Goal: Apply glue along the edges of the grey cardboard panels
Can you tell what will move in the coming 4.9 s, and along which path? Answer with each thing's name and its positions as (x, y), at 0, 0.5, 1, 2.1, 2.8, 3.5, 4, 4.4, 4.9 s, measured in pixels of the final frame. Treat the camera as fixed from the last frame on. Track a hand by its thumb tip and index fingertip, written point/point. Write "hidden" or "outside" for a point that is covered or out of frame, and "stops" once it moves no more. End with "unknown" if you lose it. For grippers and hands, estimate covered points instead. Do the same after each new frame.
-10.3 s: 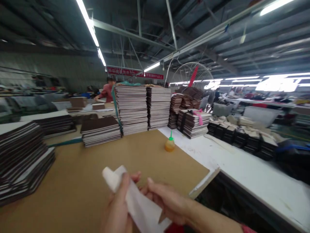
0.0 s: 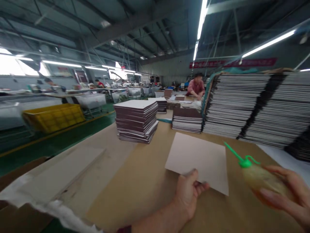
glue bottle with green nozzle: hidden (285, 176) (214, 171) (206, 181) (208, 182) (210, 184) (211, 182) (211, 183) (214, 176)
grey cardboard panel: (199, 161) (196, 156) (202, 156) (208, 160) stops
left hand: (199, 170)/(200, 169) (200, 167)/(200, 168) (204, 173)/(209, 173) (209, 177)/(213, 176) (211, 178)/(215, 180) (212, 179)/(216, 181) (212, 180)/(216, 180) (212, 179)/(216, 181) (211, 179)/(214, 178)

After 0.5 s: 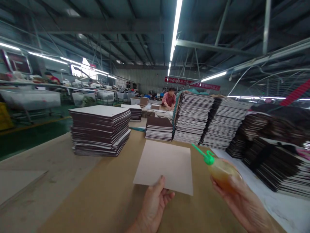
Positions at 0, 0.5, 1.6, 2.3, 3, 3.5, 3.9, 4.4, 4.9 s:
glue bottle with green nozzle: (222, 173) (178, 179) (170, 190) (172, 190) (173, 192) (175, 190) (175, 191) (177, 184) (178, 180)
grey cardboard panel: (165, 166) (170, 164) (174, 168) (175, 168) (176, 167) (176, 167) stops
left hand: (167, 176)/(168, 177) (171, 182)/(175, 181) (174, 185)/(178, 183) (176, 186)/(180, 186) (177, 187)/(180, 187) (177, 187)/(180, 187) (177, 186)/(181, 187) (176, 186)/(180, 184) (177, 186)/(180, 184)
right hand: (228, 173)/(220, 162) (176, 185)/(178, 169) (176, 192)/(167, 188) (178, 195)/(169, 189) (179, 197)/(170, 190) (181, 194)/(173, 189) (182, 195)/(174, 189) (184, 190)/(176, 184) (185, 188)/(177, 181)

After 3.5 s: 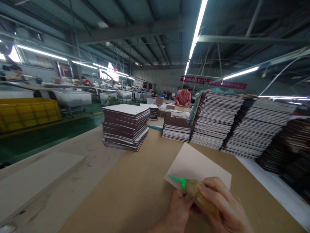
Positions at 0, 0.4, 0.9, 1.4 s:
glue bottle with green nozzle: (200, 194) (200, 195) (202, 187) (203, 184)
right hand: (207, 199)/(199, 192) (208, 200)/(200, 192) (210, 195)/(202, 188) (211, 193)/(203, 184)

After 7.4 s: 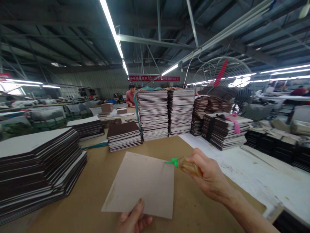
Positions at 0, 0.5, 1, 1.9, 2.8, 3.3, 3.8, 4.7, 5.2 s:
glue bottle with green nozzle: (188, 166) (198, 168) (190, 168) (199, 168) (201, 186) (199, 196) (199, 219) (198, 223) (199, 225)
left hand: (147, 200)/(141, 199) (146, 200)/(142, 197) (146, 200)/(142, 198) (145, 200)/(142, 199) (143, 199)/(139, 196) (142, 199)/(139, 198) stops
right hand: (187, 168)/(185, 165) (193, 169)/(192, 165) (190, 170)/(188, 166) (197, 170)/(196, 165) (201, 188)/(200, 182) (202, 204)/(196, 197) (203, 220)/(193, 213) (203, 225)/(192, 218) (204, 227)/(193, 222)

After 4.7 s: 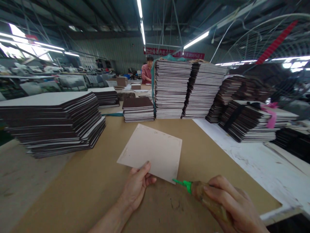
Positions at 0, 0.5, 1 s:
glue bottle with green nozzle: (207, 197) (208, 198) (208, 189)
right hand: (212, 200)/(202, 191) (213, 201)/(203, 194) (211, 191)/(204, 187)

